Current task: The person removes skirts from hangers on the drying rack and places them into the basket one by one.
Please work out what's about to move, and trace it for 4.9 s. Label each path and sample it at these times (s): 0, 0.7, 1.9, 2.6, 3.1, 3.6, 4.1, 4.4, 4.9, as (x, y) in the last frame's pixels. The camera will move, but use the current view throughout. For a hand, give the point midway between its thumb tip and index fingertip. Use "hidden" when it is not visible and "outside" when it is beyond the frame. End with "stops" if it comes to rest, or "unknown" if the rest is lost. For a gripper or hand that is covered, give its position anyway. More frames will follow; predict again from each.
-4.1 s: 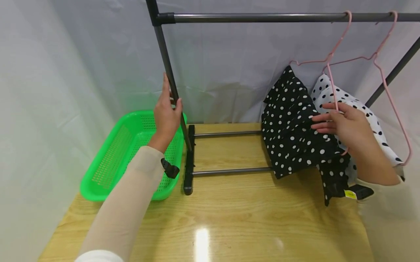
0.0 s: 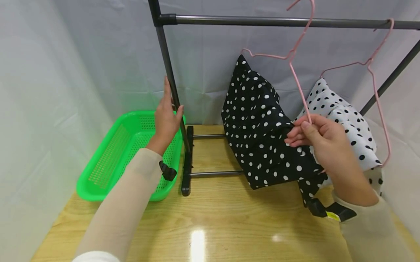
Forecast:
black skirt with white polka dots: (262, 131) (266, 130) (251, 137) (248, 138) stops
pink wire hanger: (291, 64) (293, 63) (278, 76) (275, 79) (274, 79) (274, 79) (274, 79) (273, 79) (270, 81)
left hand: (172, 93) (183, 90) (183, 91) (183, 94) (182, 96) (179, 97) (187, 99) (196, 106) (206, 123)
right hand: (289, 124) (289, 124) (275, 137) (272, 141) (272, 142) unknown

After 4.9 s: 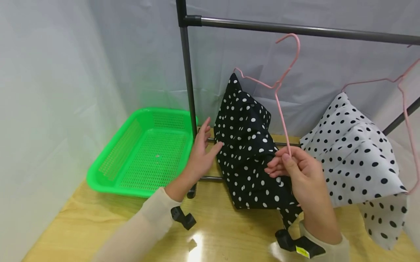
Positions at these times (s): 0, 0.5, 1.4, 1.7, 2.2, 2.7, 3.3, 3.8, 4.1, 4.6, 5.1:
black skirt with white polka dots: (247, 150) (246, 153) (245, 152) (247, 151) (249, 151) (248, 151) (248, 151) (253, 151) stops
pink wire hanger: (276, 93) (276, 95) (273, 94) (279, 93) (285, 91) (284, 89) (288, 88) stops
left hand: (210, 128) (210, 139) (211, 142) (211, 143) (209, 146) (210, 149) (213, 153) (215, 156) (216, 156) (218, 161) (215, 162)
right hand: (271, 154) (272, 155) (272, 157) (275, 158) (280, 158) (281, 159) (283, 158) (288, 156) stops

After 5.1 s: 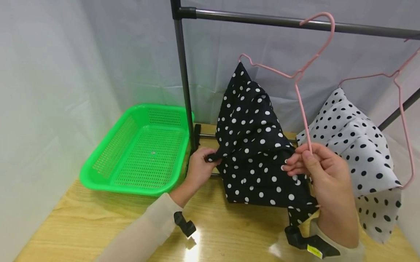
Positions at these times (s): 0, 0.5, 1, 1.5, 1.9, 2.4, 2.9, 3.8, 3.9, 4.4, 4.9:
black skirt with white polka dots: (256, 146) (254, 145) (251, 143) (248, 143) (242, 145) (240, 143) (238, 149) stops
pink wire hanger: (296, 83) (298, 83) (299, 83) (300, 84) (285, 90) (282, 91) (276, 97) (289, 94) stops
left hand: (214, 157) (211, 149) (205, 147) (201, 144) (200, 142) (199, 141) (202, 147) (197, 143) (197, 143) (195, 143) (198, 151)
right hand: (290, 152) (290, 152) (291, 150) (292, 150) (283, 150) (281, 149) (277, 149) (289, 146) (290, 146) (290, 142) (287, 141)

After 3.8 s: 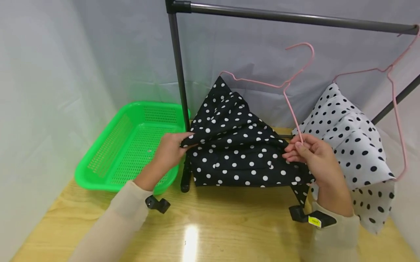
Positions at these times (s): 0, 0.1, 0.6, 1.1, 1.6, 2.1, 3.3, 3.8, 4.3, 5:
black skirt with white polka dots: (236, 143) (237, 142) (236, 142) (236, 144) (239, 145) (239, 145) (242, 141) (242, 140) (243, 143) (246, 144)
pink wire hanger: (284, 90) (285, 91) (285, 89) (284, 89) (286, 88) (288, 87) (299, 93) stops
left hand: (193, 140) (193, 140) (191, 141) (194, 149) (199, 157) (199, 152) (192, 140) (191, 141) (196, 149) (196, 148)
right hand: (285, 142) (286, 141) (285, 138) (283, 137) (282, 135) (282, 133) (295, 139) (295, 139) (293, 137) (291, 136)

